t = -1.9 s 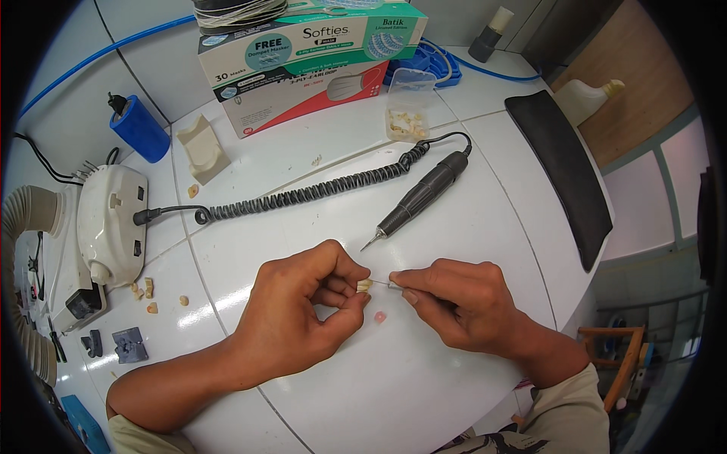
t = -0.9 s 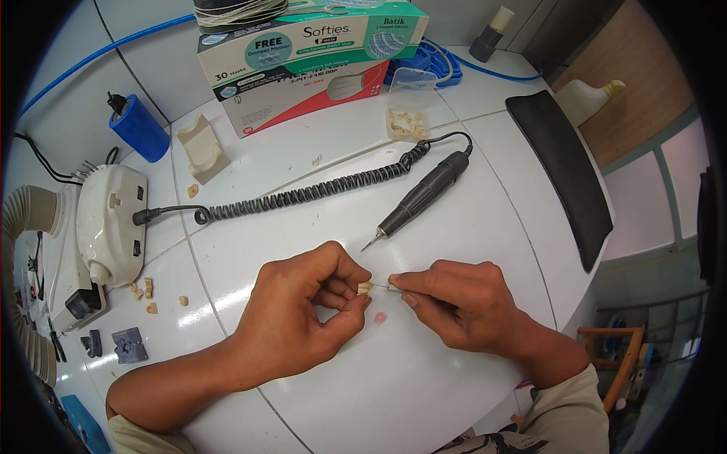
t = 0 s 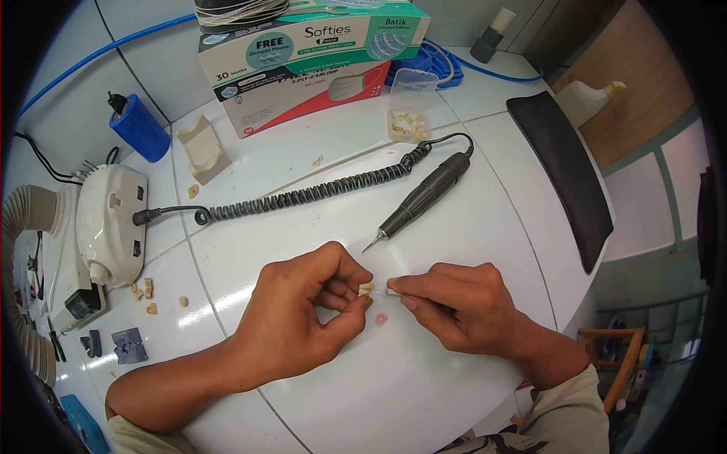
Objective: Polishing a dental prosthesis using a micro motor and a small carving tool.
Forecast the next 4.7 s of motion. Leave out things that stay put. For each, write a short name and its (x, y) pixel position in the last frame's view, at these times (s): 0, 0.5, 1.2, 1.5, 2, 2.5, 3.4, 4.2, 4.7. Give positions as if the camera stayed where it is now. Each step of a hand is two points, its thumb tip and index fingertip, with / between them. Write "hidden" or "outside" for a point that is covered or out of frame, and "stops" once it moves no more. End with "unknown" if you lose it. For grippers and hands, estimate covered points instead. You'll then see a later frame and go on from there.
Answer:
right hand: (407, 302)/(395, 284) (404, 299)/(390, 282) (418, 307)/(396, 285) stops

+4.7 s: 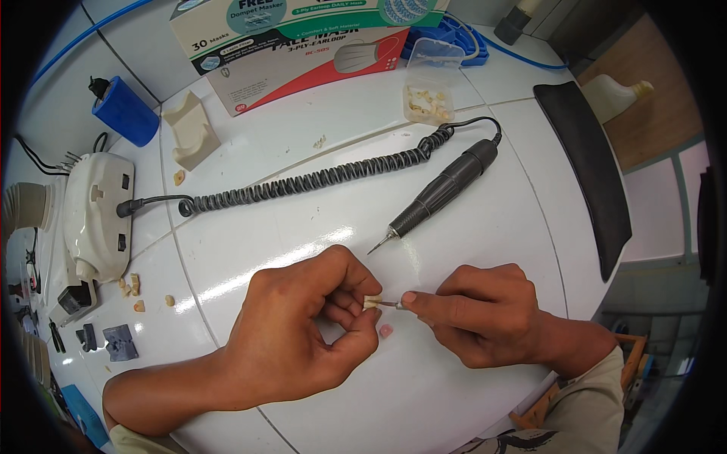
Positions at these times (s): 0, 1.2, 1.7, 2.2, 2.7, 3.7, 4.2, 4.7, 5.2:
silver carving knife: (402, 305) (400, 308) (399, 307) (479, 253) (499, 311) (474, 332) (473, 337) stops
left hand: (370, 319)/(362, 301) (374, 320)/(370, 303) (373, 320)/(367, 304) (362, 315)/(369, 294) (367, 315)/(376, 292) (368, 315)/(379, 293) stops
right hand: (432, 311)/(407, 299) (441, 321)/(408, 304) (443, 323)/(412, 303) (492, 276)/(474, 270) (466, 344)/(440, 313) (420, 331)/(404, 309) (421, 332)/(405, 312) (426, 334)/(411, 318) (424, 334)/(404, 316)

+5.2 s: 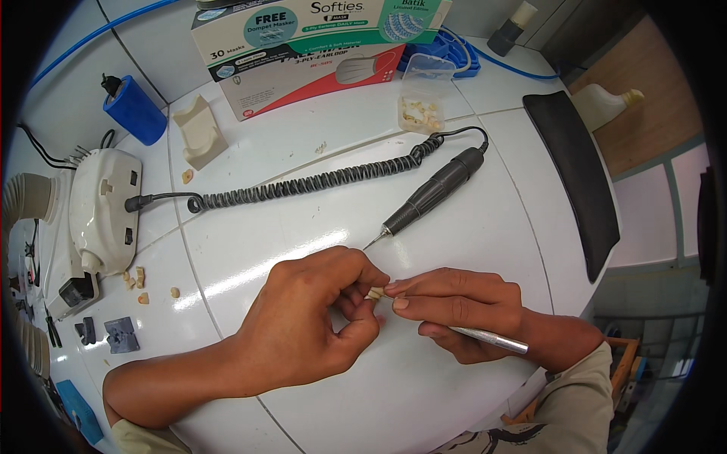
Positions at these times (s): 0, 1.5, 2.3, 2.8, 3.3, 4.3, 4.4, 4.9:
left hand: (362, 308)/(378, 286) (358, 309)/(374, 289) (358, 310)/(372, 292) (359, 311)/(370, 294) (359, 312)/(365, 297) stops
right hand: (415, 325)/(396, 308) (419, 325)/(400, 314) (415, 326)/(399, 312) (420, 326)/(401, 314) (430, 322)/(420, 307) (417, 324)/(407, 312) (416, 323)/(405, 311) (420, 321)/(410, 315)

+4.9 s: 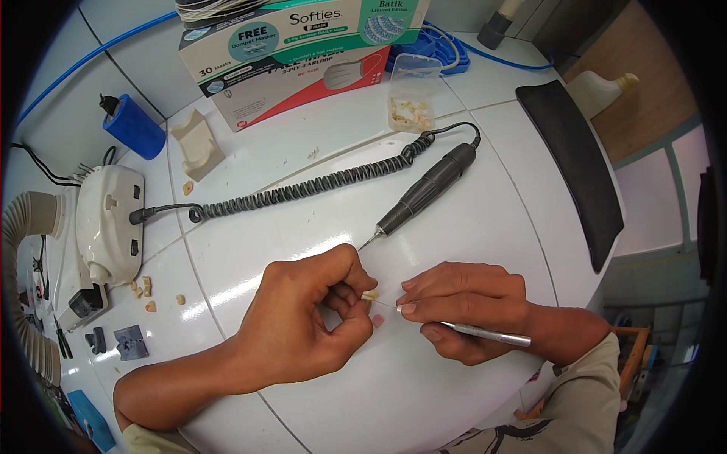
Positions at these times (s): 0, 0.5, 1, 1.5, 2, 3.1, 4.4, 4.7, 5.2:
silver carving knife: (457, 327) (457, 325) (456, 325) (479, 245) (474, 253) (474, 264) (479, 263) (471, 289) (461, 305)
left hand: (356, 310)/(358, 296) (357, 311)/(359, 297) (360, 310)/(359, 295) (355, 302)/(363, 285) (363, 307)/(366, 276) (366, 309)/(370, 286) (362, 317)/(369, 295) (364, 319)/(368, 299) (363, 323)/(373, 302)
right hand: (420, 319)/(408, 313) (418, 316)/(405, 306) (417, 316)/(404, 306) (467, 240)/(441, 244) (462, 245)/(436, 252) (456, 261)/(433, 266) (461, 273)/(432, 262) (437, 311)/(421, 290) (427, 320)/(410, 300)

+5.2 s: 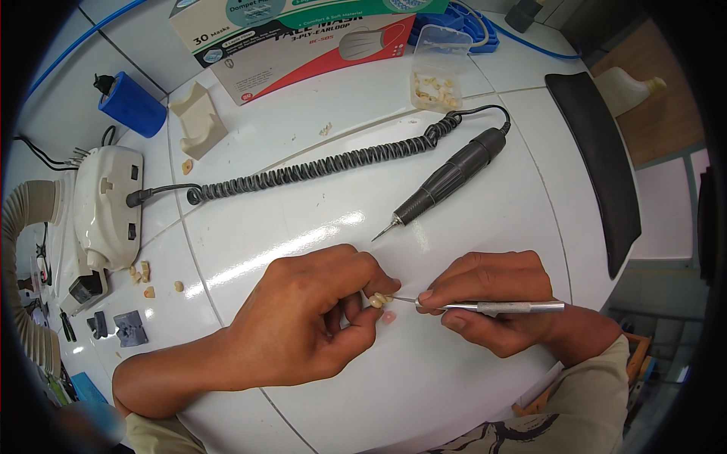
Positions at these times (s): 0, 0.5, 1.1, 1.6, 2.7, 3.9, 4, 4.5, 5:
left hand: (372, 318)/(385, 295) (377, 307)/(378, 290) (366, 310)/(367, 296) (358, 303)/(367, 297) (362, 308)/(366, 303) (357, 301)/(353, 305) (357, 301)/(354, 304) stops

